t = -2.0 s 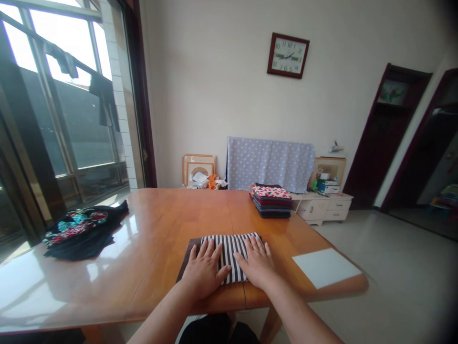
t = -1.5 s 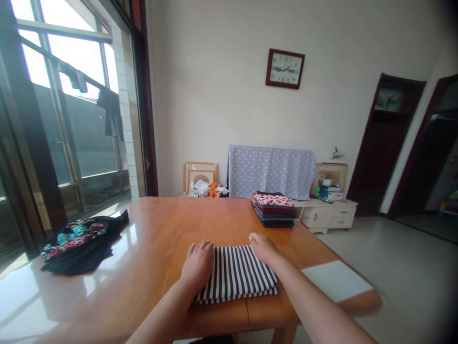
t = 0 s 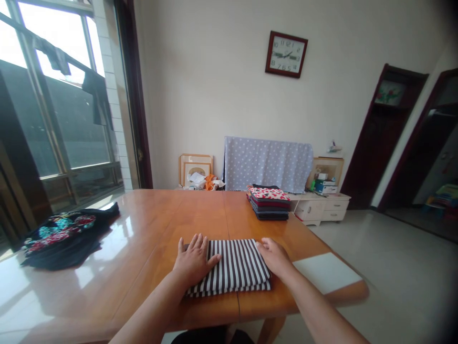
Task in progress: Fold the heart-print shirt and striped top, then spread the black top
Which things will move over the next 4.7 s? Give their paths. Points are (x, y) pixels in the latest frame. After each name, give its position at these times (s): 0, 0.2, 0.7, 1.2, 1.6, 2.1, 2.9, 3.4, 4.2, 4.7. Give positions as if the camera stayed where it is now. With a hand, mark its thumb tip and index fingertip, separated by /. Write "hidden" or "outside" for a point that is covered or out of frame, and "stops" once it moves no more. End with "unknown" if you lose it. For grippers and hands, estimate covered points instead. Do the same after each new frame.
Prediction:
brown and white striped top: (225, 266) (225, 266) (226, 266) (225, 266) (223, 265) (221, 266) (201, 273) (190, 279) (203, 274) (234, 264)
left hand: (219, 255)/(211, 240) (224, 257)/(223, 243) unknown
right hand: (258, 242)/(259, 242) (257, 249)/(263, 259) (252, 254)/(255, 255) (251, 247)/(250, 249) (237, 242)/(236, 240) (232, 242)/(232, 241) (200, 247)/(202, 244) (188, 254)/(190, 249) (210, 253)/(208, 241) (250, 252)/(254, 258)

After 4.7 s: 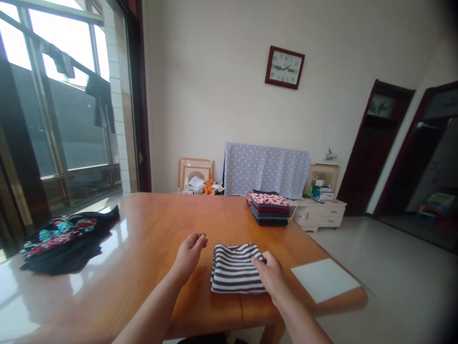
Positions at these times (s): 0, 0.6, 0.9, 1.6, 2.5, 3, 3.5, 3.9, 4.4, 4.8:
left hand: (207, 236)/(207, 239) (219, 253)/(216, 264) (226, 255)/(223, 256) (227, 247)/(224, 240) (239, 266)/(239, 252) (241, 265)/(235, 249) (241, 290)/(233, 257) (230, 312)/(227, 260) (223, 296)/(227, 257) (230, 246)/(230, 243)
right hand: (253, 257)/(257, 263) (264, 251)/(264, 264) (261, 252)/(261, 258) (261, 254)/(261, 260) (244, 260)/(240, 249) (245, 263)/(244, 249) (246, 265)/(244, 252) (254, 275)/(254, 251) (256, 284)/(254, 259) (259, 238)/(254, 240)

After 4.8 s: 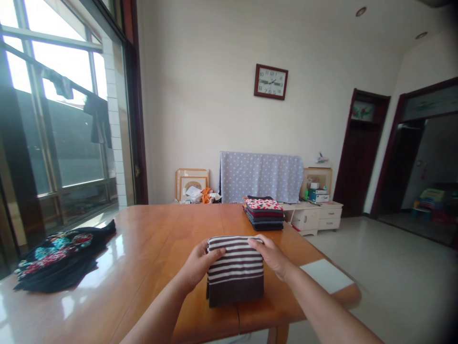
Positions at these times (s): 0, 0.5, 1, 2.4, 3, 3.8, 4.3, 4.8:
brown and white striped top: (235, 269) (231, 276) (233, 280) (241, 256) (239, 280) stops
left hand: (224, 252)/(225, 249) (215, 246)/(222, 253) (220, 267)/(224, 257) (218, 266)/(224, 255) (224, 269)/(230, 263) (240, 279)/(236, 261) (216, 256)/(218, 251) (212, 268)/(206, 287)
right hand: (251, 242)/(248, 245) (246, 258)/(242, 251) (249, 258)/(244, 256) (262, 262)/(257, 250) (257, 260)/(251, 252) (241, 271)/(238, 257) (252, 258)/(249, 251) (267, 268)/(271, 283)

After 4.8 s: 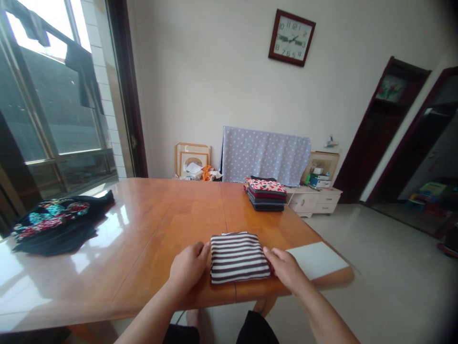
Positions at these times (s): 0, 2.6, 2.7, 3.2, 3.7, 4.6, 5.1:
brown and white striped top: (238, 257) (240, 259) (240, 258) (251, 250) (265, 239) (278, 218) (277, 217)
left hand: (210, 244)/(204, 261) (234, 239)/(230, 236) (233, 238)/(229, 234) (238, 231)/(239, 225) (253, 226)/(249, 220) (267, 205)/(264, 204) unknown
right hand: (266, 248)/(268, 261) (258, 255)/(259, 255) (259, 255)/(258, 255) (275, 248)/(265, 241) (283, 233)/(278, 230) (290, 213)/(290, 216) (291, 209)/(289, 214)

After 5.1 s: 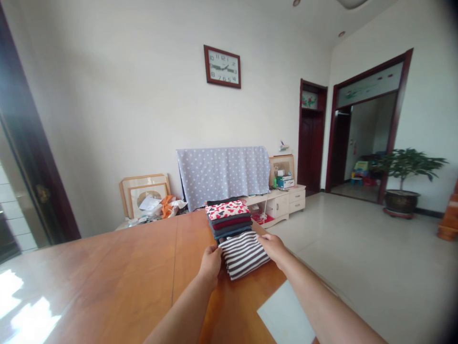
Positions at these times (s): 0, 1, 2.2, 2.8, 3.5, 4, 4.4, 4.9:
right hand: (258, 236)/(258, 242) (262, 239)/(262, 246) (255, 244)/(249, 239) (253, 244)/(249, 238) (258, 238)/(251, 233) (278, 233)/(272, 234) (221, 329)/(222, 340) outside

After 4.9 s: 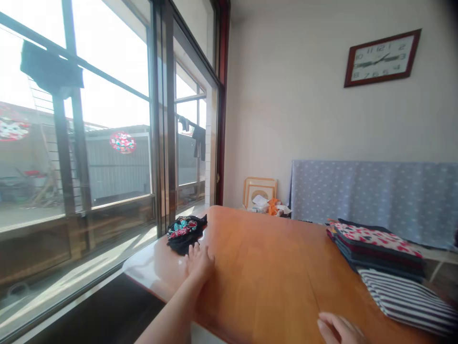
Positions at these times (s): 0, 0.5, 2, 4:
black top with floral pattern: (186, 233) (193, 236) (290, 299) (301, 343)
left hand: (212, 256)/(207, 249) (215, 255)/(214, 257) (248, 263)/(247, 267) (280, 278)/(273, 276)

